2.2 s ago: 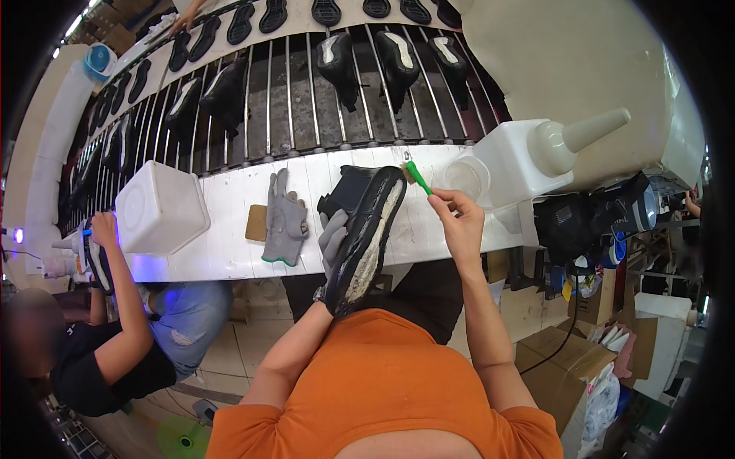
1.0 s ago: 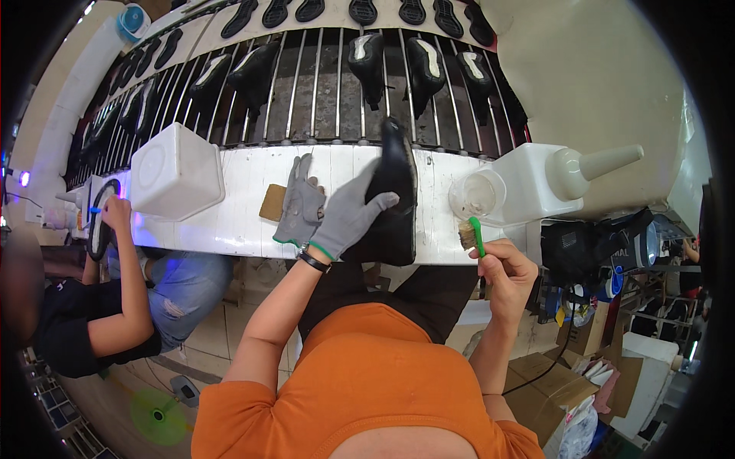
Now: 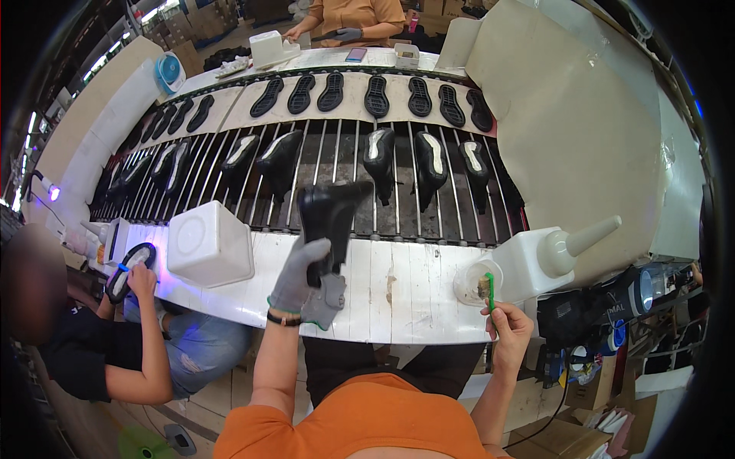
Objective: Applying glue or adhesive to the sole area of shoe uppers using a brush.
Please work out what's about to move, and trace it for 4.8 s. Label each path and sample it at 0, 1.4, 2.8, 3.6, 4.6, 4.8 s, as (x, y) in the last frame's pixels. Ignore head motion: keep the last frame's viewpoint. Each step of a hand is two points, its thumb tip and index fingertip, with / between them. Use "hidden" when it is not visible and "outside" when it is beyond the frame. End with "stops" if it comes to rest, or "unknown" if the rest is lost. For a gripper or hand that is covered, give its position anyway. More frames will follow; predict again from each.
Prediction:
green glue brush: (490, 294) (474, 284) (489, 295) (433, 319) (452, 273) (442, 291)
black shoe upper: (330, 220) (310, 165) stops
black shoe upper: (431, 166) (431, 171) (394, 320) (408, 325) stops
left hand: (328, 244)/(336, 221) (421, 143)/(422, 151) (415, 326)/(398, 293) (421, 329)/(396, 298) (426, 330)/(403, 302) (428, 328)/(406, 302)
right hand: (493, 309)/(489, 304) (481, 296)/(477, 291) (494, 301)/(486, 301) (444, 330)/(443, 322) (463, 287)/(463, 285) (456, 302)/(455, 300)

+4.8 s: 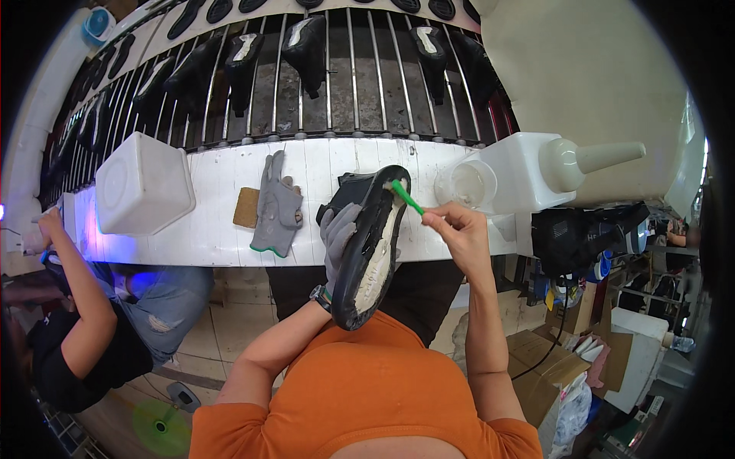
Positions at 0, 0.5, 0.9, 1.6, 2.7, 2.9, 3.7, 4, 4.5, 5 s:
green glue brush: (409, 200) (375, 296) (385, 291) (378, 287) (399, 190) (393, 191) (477, 195) (471, 197) (442, 194) (447, 156)
black shoe upper: (370, 246) (366, 243) (363, 242) (370, 245) (383, 204) (382, 193) (344, 155) (359, 205) (383, 224) (409, 234)
left hand: (394, 248)/(360, 218) (385, 242)/(350, 219) (387, 241)/(355, 215) (391, 254)/(361, 208) (364, 250)/(392, 200) (353, 235)/(391, 195) (334, 183)/(342, 150) (336, 168)/(366, 168) (359, 178)/(379, 177) (405, 221)/(403, 198)
right hand: (428, 215)/(426, 212) (401, 298)/(397, 283) (405, 296)/(403, 288) (404, 297)/(404, 282) (438, 206)/(441, 188) (434, 196)/(435, 182) (487, 212)/(491, 209) (481, 215)/(485, 214) (461, 212)/(456, 202) (472, 179)/(470, 168)

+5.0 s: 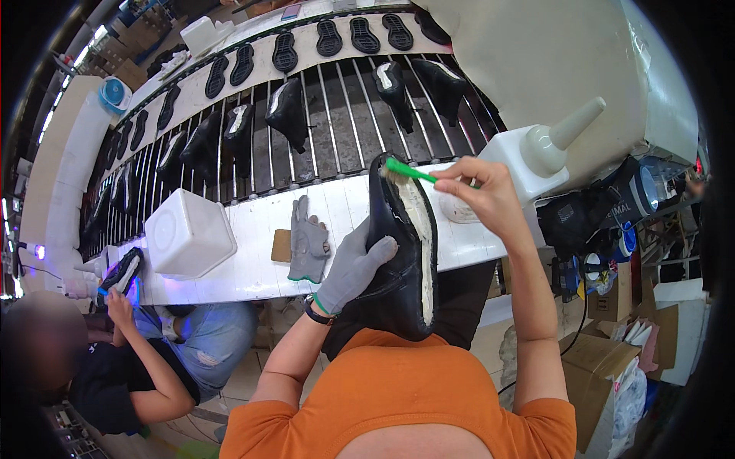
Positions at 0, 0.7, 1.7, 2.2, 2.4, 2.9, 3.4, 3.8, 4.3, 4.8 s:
green glue brush: (413, 173) (436, 229) (435, 221) (445, 279) (442, 280) (431, 263) (423, 252) (456, 207) (421, 180) (406, 241)
black shoe upper: (400, 247) (396, 249) (400, 230) (409, 241) (423, 256) (425, 288) (424, 288) (421, 282) (372, 237) (399, 235)
left hand: (390, 234)/(392, 218) (382, 225)/(393, 220) (376, 199)/(393, 204) (387, 202)/(407, 216) (405, 214)/(425, 227) (439, 269)/(452, 258) (444, 282)/(456, 282) (425, 260)/(437, 247) (396, 248)/(378, 223) (400, 238)/(372, 215)
right hand: (439, 186)/(437, 178) (460, 229)/(455, 219) (457, 229)/(454, 220) (464, 273)/(457, 262) (460, 272)/(453, 263) (448, 257)/(441, 247) (444, 249)/(435, 240) (481, 217)/(475, 206) (438, 193)/(437, 186) (429, 244)/(428, 235)

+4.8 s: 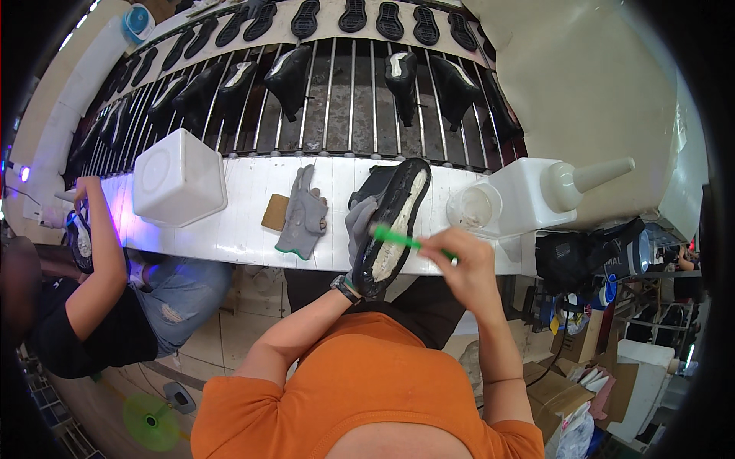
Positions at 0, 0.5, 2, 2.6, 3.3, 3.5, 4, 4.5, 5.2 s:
green glue brush: (402, 240) (462, 237) (511, 218) (493, 223) (481, 217) (484, 231) (494, 221) (480, 213) (454, 224)
black shoe upper: (389, 227) (381, 205) (337, 76) (325, 89) stops
black shoe upper: (454, 90) (454, 90) (454, 90) (443, 95) (452, 111) (450, 123) (358, 208) (358, 203) (395, 233)
left hand: (393, 233)/(371, 203) (387, 196)/(371, 173) (357, 69)/(338, 59) (434, 63)/(425, 66) (448, 87)/(443, 96) (438, 91)/(452, 99) (374, 222)/(352, 193) (380, 216)/(369, 190) (408, 251)/(394, 218)
right hand: (425, 249)/(426, 239) (471, 256)/(472, 240) (514, 238)/(512, 228) (499, 239)/(497, 232) (491, 234)/(489, 226) (492, 248)/(491, 238) (500, 236)/(503, 236) (488, 229)/(491, 233) (468, 239)/(469, 229)

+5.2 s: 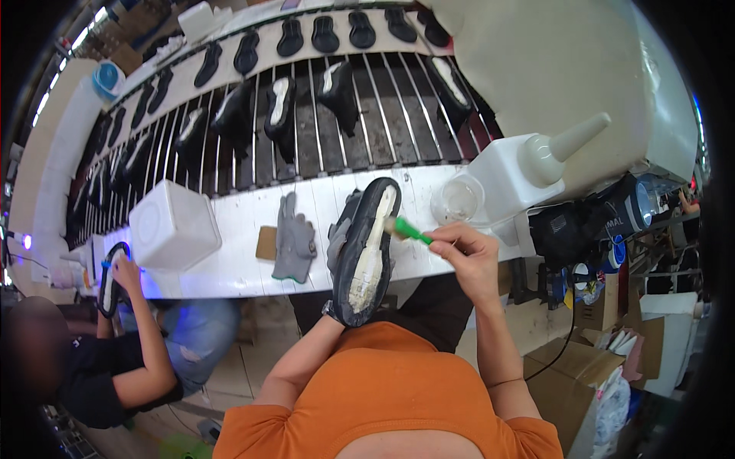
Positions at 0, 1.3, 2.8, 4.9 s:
green glue brush: (413, 233) (405, 220) (378, 302) (460, 216)
black shoe upper: (366, 250) (375, 262) (371, 270) (376, 241)
left hand: (386, 264)/(365, 235) (395, 268)/(355, 253) (388, 283)/(369, 229) (345, 211)/(373, 209)
right hand: (432, 245)/(430, 235) (422, 234)/(421, 231) (402, 303)/(397, 288) (469, 224)/(460, 225)

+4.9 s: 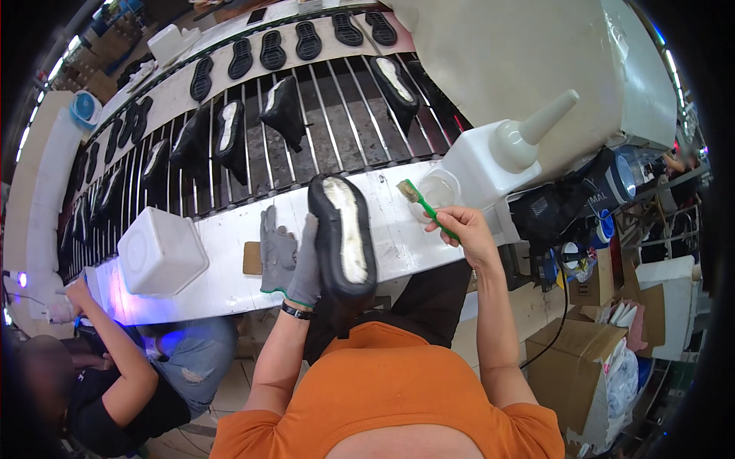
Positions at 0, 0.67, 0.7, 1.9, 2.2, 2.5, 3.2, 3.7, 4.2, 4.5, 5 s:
green glue brush: (427, 208) (385, 171) (385, 165) (411, 221) (425, 267) (432, 271) (424, 256) (454, 274) (455, 228) (448, 145) (385, 180)
black shoe upper: (342, 243) (376, 253) (377, 253) (375, 240) (372, 228) (381, 232) (401, 289) (406, 304) (397, 284) (333, 221) (358, 245)
left hand: (311, 217)/(340, 211) (374, 255)/(367, 231) (374, 255)/(367, 231) (351, 222)/(364, 215) (343, 209)/(359, 210) (355, 204)/(376, 213) (423, 274)/(433, 262) (435, 279)/(445, 276) (401, 246)/(420, 245) (363, 229)/(346, 209) (367, 254)/(342, 240)
right hand: (438, 215)/(429, 217) (410, 185)/(411, 184) (410, 181)/(412, 178) (430, 228)/(432, 221) (440, 260)/(441, 250) (447, 267)/(443, 256) (438, 252)/(435, 241) (465, 262)/(456, 250) (473, 225)/(469, 217) (462, 165)/(459, 161) (402, 191)/(402, 189)

